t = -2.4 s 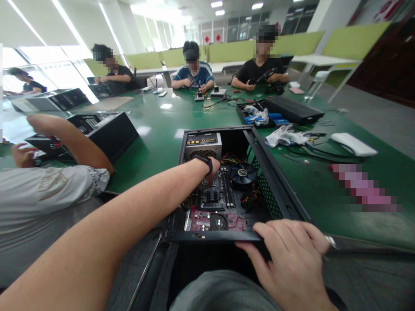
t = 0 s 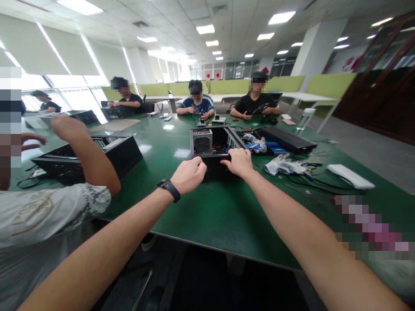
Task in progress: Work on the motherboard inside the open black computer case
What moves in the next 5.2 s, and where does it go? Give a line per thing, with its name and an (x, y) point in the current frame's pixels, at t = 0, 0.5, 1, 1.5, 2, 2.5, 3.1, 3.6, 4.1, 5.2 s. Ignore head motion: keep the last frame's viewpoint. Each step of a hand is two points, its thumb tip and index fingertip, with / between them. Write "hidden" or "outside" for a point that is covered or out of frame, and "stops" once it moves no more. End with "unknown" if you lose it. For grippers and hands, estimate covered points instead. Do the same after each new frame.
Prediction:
open black computer case: (217, 154) (214, 155) (222, 187) (235, 218) stops
left hand: (203, 162)/(202, 172) (202, 167)/(201, 176) (214, 177)/(211, 176) (218, 212)/(215, 204) (211, 217)/(212, 204) stops
right hand: (223, 159)/(229, 153) (221, 162)/(227, 157) (229, 214)/(239, 209) (252, 288)/(261, 279) stops

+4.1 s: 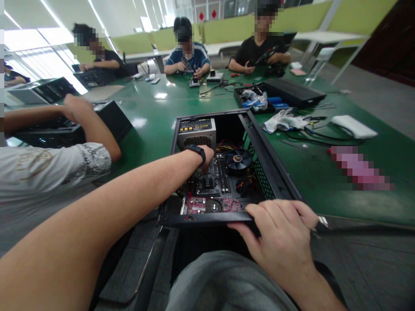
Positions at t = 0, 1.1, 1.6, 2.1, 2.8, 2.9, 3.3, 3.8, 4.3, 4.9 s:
open black computer case: (226, 168) (225, 168) (219, 149) (208, 113) (205, 111) (207, 117) (216, 152) (225, 168) stops
right hand: (236, 219)/(247, 213) (235, 219)/(246, 214) (232, 174)/(242, 169) (219, 120)/(225, 113) (211, 123)/(219, 118) (211, 131)/(220, 127) (224, 182)/(234, 178) (234, 216)/(245, 213) (235, 216)/(245, 211) (235, 217)/(245, 209)

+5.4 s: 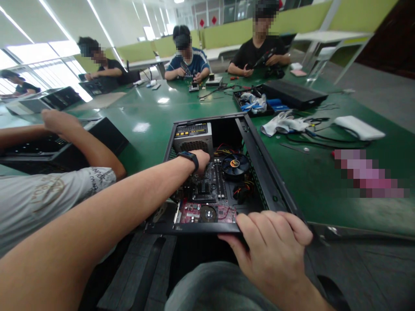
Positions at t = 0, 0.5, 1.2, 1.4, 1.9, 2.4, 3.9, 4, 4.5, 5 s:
open black computer case: (221, 173) (222, 173) (221, 173) (221, 173) (220, 174) (219, 174) (207, 123) (210, 132) (216, 168) (219, 176)
left hand: (200, 177)/(202, 168) (200, 178)/(202, 168) (201, 178)/(202, 168) (199, 179)/(203, 169) (210, 177)/(206, 162) unknown
right hand: (226, 231)/(238, 219) (226, 231)/(237, 218) (227, 231)/(238, 219) (227, 230)/(237, 219) (227, 230)/(237, 220) (228, 229)/(237, 220) (209, 140)/(219, 135) (211, 151)/(221, 147) (228, 219)/(236, 215) (231, 234)/(241, 229)

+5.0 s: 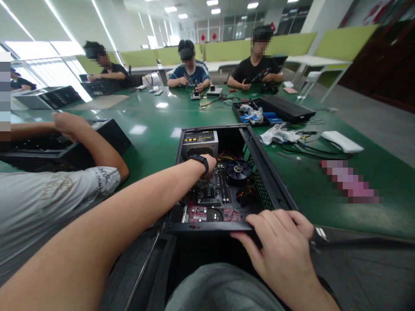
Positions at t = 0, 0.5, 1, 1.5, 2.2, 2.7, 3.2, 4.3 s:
open black computer case: (227, 178) (229, 180) (228, 180) (228, 180) (228, 180) (228, 180) (228, 179) (211, 123)
left hand: (207, 183)/(209, 172) (204, 182)/(209, 173) (205, 183)/(208, 174) (205, 184)/(208, 173) (205, 184)/(208, 173) (207, 184)/(209, 173) (223, 168)/(216, 169) (200, 123)/(197, 133)
right hand: (239, 229)/(247, 225) (239, 229)/(248, 225) (240, 228)/(248, 225) (240, 228)/(248, 225) (239, 229)/(247, 225) (238, 229)/(248, 224) (239, 227)/(248, 223) (221, 129)/(226, 121)

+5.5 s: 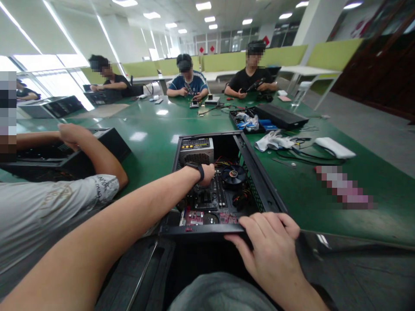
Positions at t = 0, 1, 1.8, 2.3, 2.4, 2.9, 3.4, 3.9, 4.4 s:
left hand: (205, 183)/(211, 171) (200, 191)/(205, 179) stops

